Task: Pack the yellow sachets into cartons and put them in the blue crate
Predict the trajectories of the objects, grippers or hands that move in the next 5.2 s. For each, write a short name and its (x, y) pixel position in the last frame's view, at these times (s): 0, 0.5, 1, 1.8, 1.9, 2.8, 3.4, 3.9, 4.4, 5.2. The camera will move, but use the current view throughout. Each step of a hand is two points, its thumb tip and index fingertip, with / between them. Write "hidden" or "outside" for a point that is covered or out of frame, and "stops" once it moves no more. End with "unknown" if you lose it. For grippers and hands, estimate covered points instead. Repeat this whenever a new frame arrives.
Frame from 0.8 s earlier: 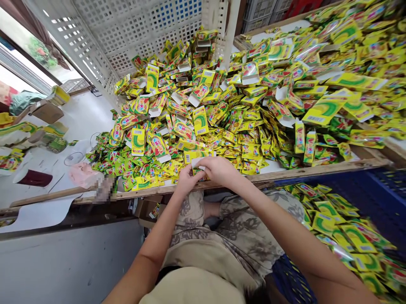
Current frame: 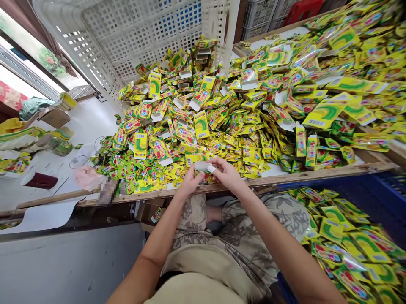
yellow-green carton: (161, 150) (161, 150) (161, 150) (161, 150) (161, 150) (161, 150) (163, 158) stops
bunch of yellow sachets: hidden hidden hidden hidden hidden (173, 172) (187, 176) (193, 181) (195, 181) (198, 179)
left hand: (204, 170)/(207, 163) (199, 165)/(197, 163) (200, 170)/(199, 167) (198, 176)/(200, 176) (200, 179)/(201, 177) (161, 168)/(159, 164) (181, 171)/(184, 165) (190, 176)/(188, 177) (198, 180)/(190, 172) (189, 173)/(190, 175)
right hand: (210, 167)/(208, 164) (207, 163)/(205, 164) (208, 168)/(201, 166) (208, 174)/(202, 172) (206, 175)/(200, 173) (183, 172)/(180, 164) (193, 176)/(193, 174) (200, 178)/(200, 177) (200, 179)/(201, 178) (202, 180)/(208, 179)

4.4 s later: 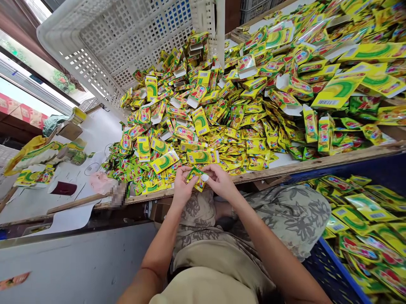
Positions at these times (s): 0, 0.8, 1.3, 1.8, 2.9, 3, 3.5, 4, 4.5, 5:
yellow-green carton: (202, 157) (202, 157) (202, 157) (202, 157) (202, 160) (203, 162) (205, 170) (197, 169) (196, 168) (200, 169)
bunch of yellow sachets: (197, 178) (199, 177) (200, 177) (209, 177) (236, 169) (238, 164) (213, 161) (199, 161) (197, 158) hidden
left hand: (200, 177)/(191, 170) (190, 171)/(192, 173) (201, 176)/(200, 173) (205, 178)/(201, 187) (206, 171)/(198, 156) (209, 171)/(198, 157) (213, 176)/(202, 164) (202, 166)/(198, 159) (195, 163)/(192, 156) (200, 165)/(198, 157)
right hand: (202, 177)/(203, 175) (202, 177)/(209, 175) (203, 177)/(210, 179) (206, 182)/(207, 176) (229, 170)/(233, 167) (231, 164)/(235, 160) (215, 165)/(215, 161) (209, 157)/(205, 159) (207, 161)/(202, 162) (202, 160)/(199, 163)

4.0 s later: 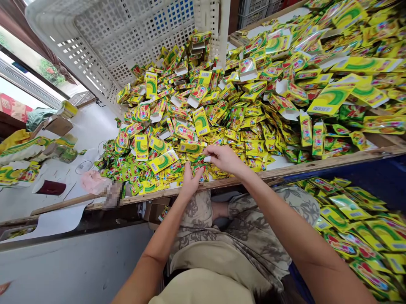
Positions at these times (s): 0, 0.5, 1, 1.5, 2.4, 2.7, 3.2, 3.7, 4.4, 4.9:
yellow-green carton: (198, 169) (197, 167) (201, 169) (205, 168) (204, 171) (206, 170) (206, 171) (207, 173) (328, 191) hidden
left hand: (204, 166)/(199, 159) (196, 163)/(193, 155) (202, 165)/(199, 156) (209, 168)/(203, 159) (201, 169)/(200, 165) (201, 163)/(200, 163) (200, 165)/(201, 165) (199, 171)/(201, 167) (181, 172)/(182, 169) (172, 163)/(171, 164)
right hand: (211, 158)/(207, 159) (209, 161)/(203, 162) (204, 160)/(200, 163) (210, 159)/(207, 158) (208, 167)/(205, 165) (208, 163)/(206, 164) (209, 164)/(206, 165) (212, 168)/(204, 166) (270, 168)/(264, 157) (196, 164)/(191, 166)

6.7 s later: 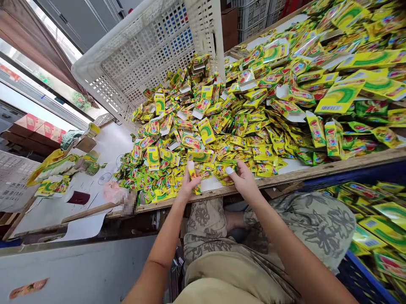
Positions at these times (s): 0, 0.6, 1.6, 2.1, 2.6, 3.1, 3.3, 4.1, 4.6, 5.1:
yellow-green carton: (193, 176) (210, 174) (207, 175) (207, 174) (205, 175) (205, 177) (205, 177) (205, 179) stops
bunch of yellow sachets: (228, 167) (214, 159) (207, 167) hidden hidden hidden hidden hidden hidden hidden
left hand: (199, 176)/(195, 164) (219, 175)/(214, 168) (215, 177)/(210, 171) (214, 176)/(210, 170) (215, 177)/(210, 171) (213, 180)/(208, 173) (214, 182)/(207, 172) (203, 173)/(204, 169) stops
right hand: (225, 167)/(226, 163) (220, 161)/(215, 156) (211, 165)/(205, 166) (211, 164)/(206, 166) (211, 170)/(207, 171) (212, 167)/(205, 168) (216, 166)/(207, 167) (207, 171)/(207, 168) (210, 174)/(208, 173) (209, 170)/(210, 171)

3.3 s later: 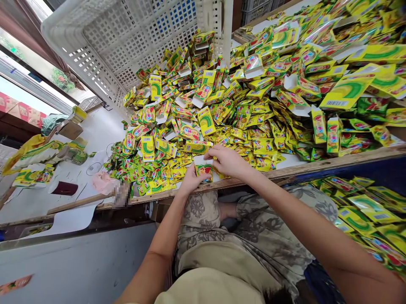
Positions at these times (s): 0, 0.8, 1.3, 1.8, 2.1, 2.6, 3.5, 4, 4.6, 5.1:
bunch of yellow sachets: hidden hidden hidden hidden hidden hidden (205, 165) (201, 170) (200, 173) (207, 169)
left hand: (213, 176)/(206, 165) (202, 166)/(203, 161) (203, 169)/(201, 165) (203, 167)/(203, 165) (204, 173)/(206, 171) (184, 172)/(178, 167) (158, 176)/(151, 171) (155, 172)/(154, 170) (193, 170)/(195, 168) (196, 171)/(196, 168)
right hand: (216, 160)/(206, 159) (206, 164)/(206, 160) (209, 167)/(207, 166) (209, 163)/(210, 164) (211, 169)/(207, 169) (239, 175)/(234, 169) (208, 170)/(204, 165) (200, 174)/(200, 172) (206, 169)/(208, 170) (213, 168)/(218, 169)

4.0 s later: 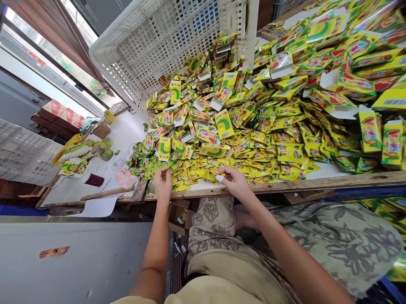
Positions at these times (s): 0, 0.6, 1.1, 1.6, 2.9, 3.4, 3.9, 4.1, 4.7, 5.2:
yellow-green carton: (215, 150) (215, 150) (215, 150) (215, 150) (222, 169) (225, 170) (225, 171) (223, 169) (224, 170) (227, 171)
bunch of yellow sachets: (216, 172) (215, 176) (222, 172) (227, 178) (258, 162) (238, 158) (230, 156) (228, 155) stops
left hand: (170, 171)/(170, 169) (208, 172)/(210, 170) (211, 173)/(210, 170) (222, 175)/(219, 175) (224, 180)/(218, 161) (229, 176)/(222, 162) (235, 178)/(222, 161) (235, 175)/(220, 161) (230, 171)/(223, 165) (230, 173)/(225, 165)
right hand: (215, 176)/(215, 174) (221, 172)/(223, 173) (228, 171)/(234, 173) (225, 180)/(225, 170) (257, 157)/(254, 155) (238, 155)/(238, 159) (227, 158)/(225, 150) (231, 158)/(224, 149) (233, 157)/(224, 152) (233, 158)/(225, 154)

